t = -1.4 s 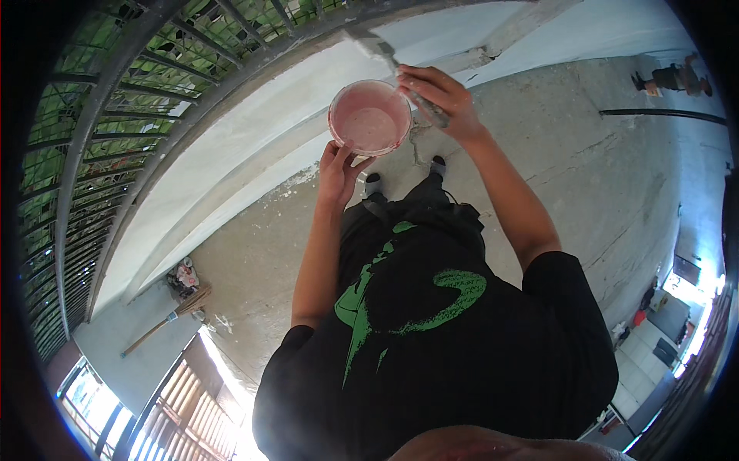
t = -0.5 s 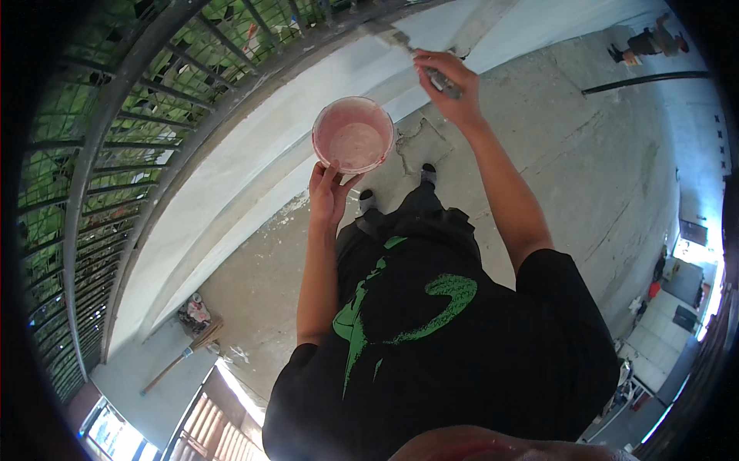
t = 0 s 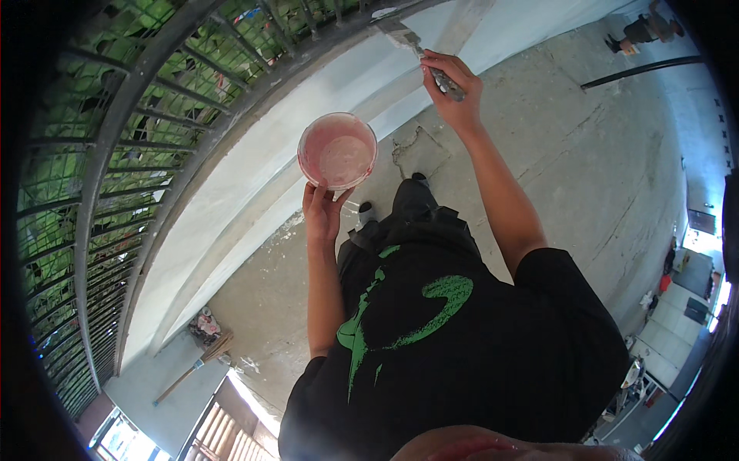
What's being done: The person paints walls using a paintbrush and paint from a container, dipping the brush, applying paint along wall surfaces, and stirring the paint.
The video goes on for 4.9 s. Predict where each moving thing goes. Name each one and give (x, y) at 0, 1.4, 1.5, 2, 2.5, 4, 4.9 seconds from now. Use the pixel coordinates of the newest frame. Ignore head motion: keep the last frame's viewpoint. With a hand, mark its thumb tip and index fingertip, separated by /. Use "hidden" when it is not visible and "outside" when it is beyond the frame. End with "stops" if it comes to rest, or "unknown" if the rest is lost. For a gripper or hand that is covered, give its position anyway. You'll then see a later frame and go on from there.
small pink paint bucket: (337, 151) (384, 122) (380, 129) (331, 182) (280, 226) (259, 253) (264, 261)
paintbrush with gray handle: (423, 55) (473, 36) (447, 46) (349, 99) (271, 169) (217, 239) (270, 200)
left hand: (322, 182)/(324, 172) (376, 151)/(370, 142) (374, 158)/(367, 149) (330, 214)/(324, 204) (272, 254)/(273, 249) (254, 278)/(255, 272) (261, 286)/(261, 278)
right hand: (426, 71)/(424, 62) (480, 51)/(479, 42) (455, 64)/(453, 54) (356, 116)/(351, 106) (281, 179)/(274, 174) (229, 247)/(223, 240) (281, 192)/(288, 194)

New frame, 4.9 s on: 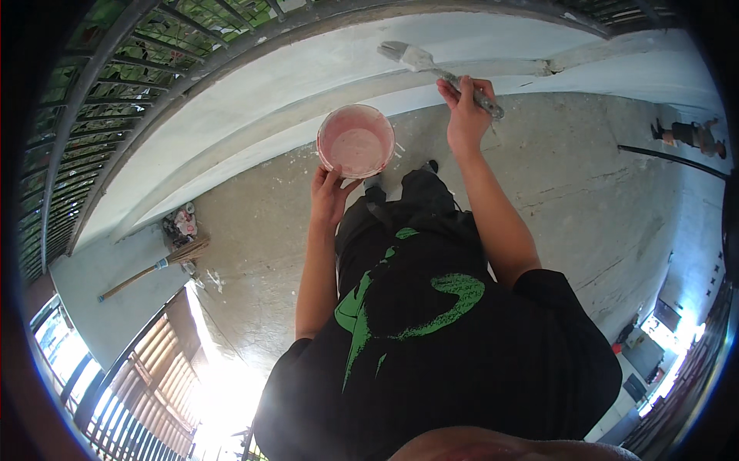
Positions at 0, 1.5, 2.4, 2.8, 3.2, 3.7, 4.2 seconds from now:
small pink paint bucket: (356, 142) (364, 138) (450, 112) (550, 115) (591, 127) (588, 101) (577, 92)
paintbrush with gray handle: (441, 76) (435, 84) (575, 153) (599, 170) (608, 153) (611, 122) (598, 111)
left hand: (337, 168)/(337, 161) (342, 162)/(343, 156) (423, 126)/(417, 119) (533, 132)/(527, 119) (580, 145)/(579, 132) (582, 121)/(578, 111) (575, 114)/(570, 107)
right hand: (464, 75)/(465, 81) (449, 82)/(451, 87) (592, 175)/(590, 169) (596, 182)/(601, 177) (605, 162)/(609, 156) (609, 130)/(613, 125) (598, 119)/(600, 113)

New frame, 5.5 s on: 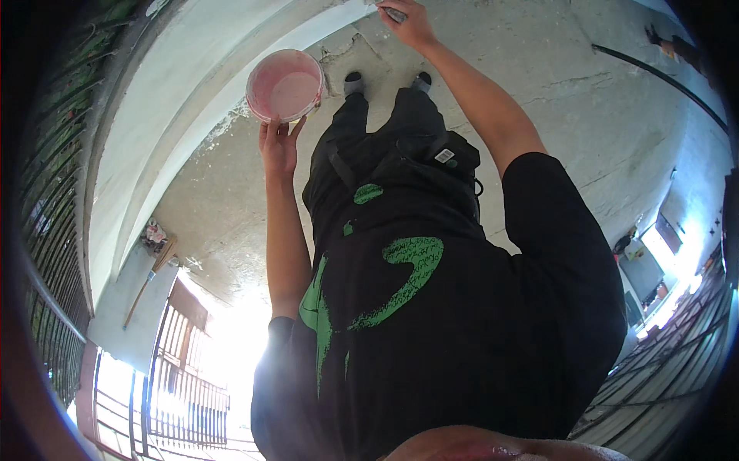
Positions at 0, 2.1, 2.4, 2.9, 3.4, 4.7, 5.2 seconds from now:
small pink paint bucket: (285, 86) (259, 51) (266, 49) (265, 56) (260, 53) (340, 27) (375, 15)
paintbrush with gray handle: (387, 10) outside outside outside outside (381, 15) (418, 14)
left hand: (277, 118)/(275, 111) (262, 78)/(259, 77) (262, 78)/(262, 77) (260, 78)/(263, 79) (266, 76)/(261, 81) (322, 56)/(315, 56) (348, 47)/(339, 43)
right hand: (385, 7)/(381, 4) (385, 5)/outside (387, 4)/outside outside (381, 2)/outside (385, 3)/(388, 0) (476, 59)/(472, 47)

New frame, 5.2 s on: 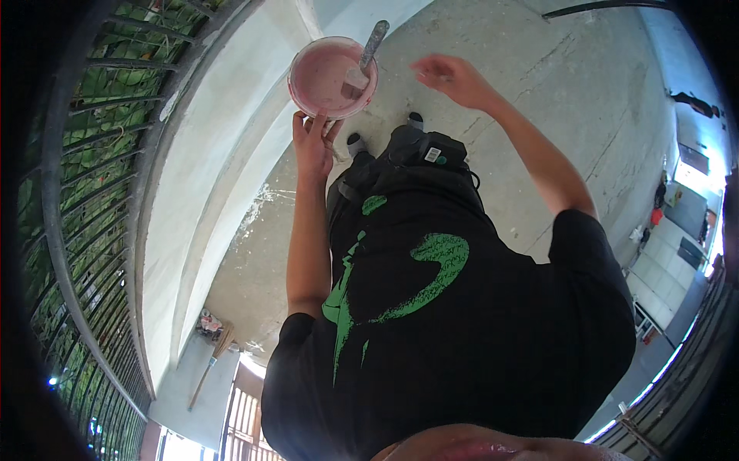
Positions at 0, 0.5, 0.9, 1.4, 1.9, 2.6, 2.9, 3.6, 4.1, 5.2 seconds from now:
small pink paint bucket: (333, 78) (330, 92) (333, 98) (391, 56) (447, 13) (439, 36) (439, 44) (440, 51) (431, 73) (447, 72)
paintbrush with gray handle: (364, 63) (362, 77) (360, 78) (420, 45) (475, 6) (468, 27) (469, 37) (473, 45) (453, 55) (469, 53)
left hand: (323, 111)/(315, 110) (320, 126)/(314, 126) (325, 131)/(317, 128) (379, 87)/(367, 84) (436, 42)/(423, 39) (429, 66)/(414, 62) (424, 75)/(410, 70) (422, 80)/(409, 74) (426, 104)/(410, 99) (439, 107)/(426, 102)
right hand: (421, 79)/(416, 70) (450, 139)/(446, 130) (459, 155)/(456, 128) (506, 136)/(503, 107) (539, 127)/(535, 95) (550, 138)/(553, 129) (538, 129)/(538, 126) (535, 138)/(535, 139) (466, 141)/(459, 141) (489, 129)/(485, 125)

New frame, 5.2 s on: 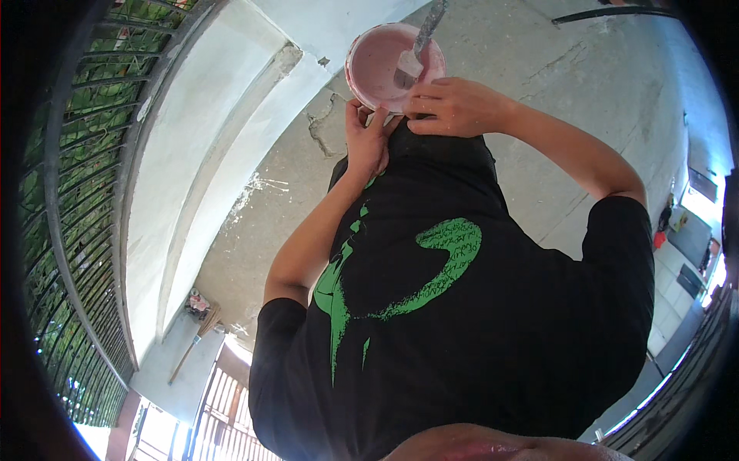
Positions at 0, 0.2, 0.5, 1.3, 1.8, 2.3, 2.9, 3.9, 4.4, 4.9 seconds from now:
small pink paint bucket: (395, 68) (394, 68) (395, 67) (393, 68) (379, 56) (390, 63) (463, 90) (619, 160) (659, 152) (674, 154)
paintbrush with gray handle: (419, 47) (418, 47) (418, 47) (419, 51) (404, 36) (424, 44) (498, 117) (633, 184) (674, 167) (684, 171)
left hand: (384, 105)/(373, 100) (384, 106)/(373, 101) (383, 105)/(372, 99) (379, 103)/(369, 98) (362, 94)/(353, 84) (366, 97)/(356, 89) (433, 118)/(425, 108) (611, 157)/(607, 148) (656, 143)/(653, 137) (672, 147)/(670, 142)
right hand: (430, 127)/(424, 123) (437, 122)/(426, 117) (446, 118)/(440, 112) (464, 124)/(458, 115) (466, 168)/(470, 121) (468, 99)/(486, 62) (493, 129)/(499, 118) (633, 181)/(635, 183) (675, 169)/(675, 169) (683, 171)/(685, 170)

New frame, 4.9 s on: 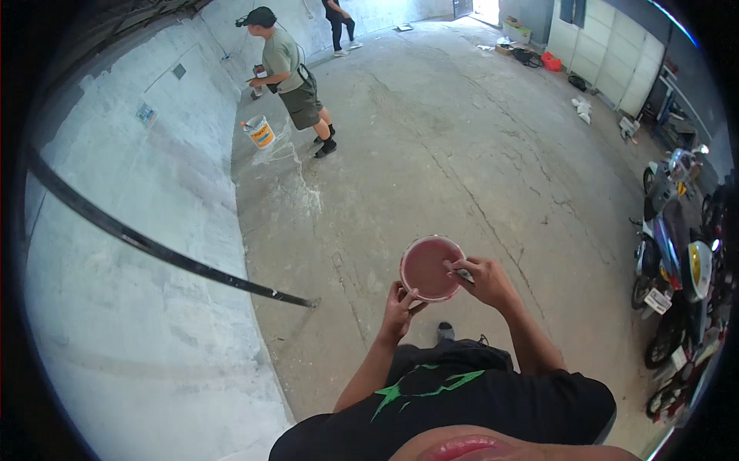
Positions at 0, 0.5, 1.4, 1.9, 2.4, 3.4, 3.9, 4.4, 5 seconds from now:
small pink paint bucket: (433, 269) (411, 169) (402, 56) (389, 33) (387, 20) (359, 11) (349, 8) (333, 8) outside
paintbrush with gray handle: (457, 271) (426, 147) (410, 45) (394, 22) (392, 11) (360, 3) (350, 1) (335, 2) outside
left hand: (416, 292)/(410, 284) (398, 180)/(394, 182) (394, 60)/(393, 63) (382, 35)/(381, 38) (381, 22)/(380, 23) (356, 12)/(355, 14) (346, 9)/(345, 11) (330, 9)/(330, 11) (301, 1)/(301, 1)
right hand: (456, 278)/(454, 266) (426, 150)/(424, 146) (409, 45)/(412, 45) (395, 23)/(394, 22) (393, 11)/(394, 11) (361, 3)/(361, 3) (350, 1)/(350, 1) (335, 2)/(335, 2) outside

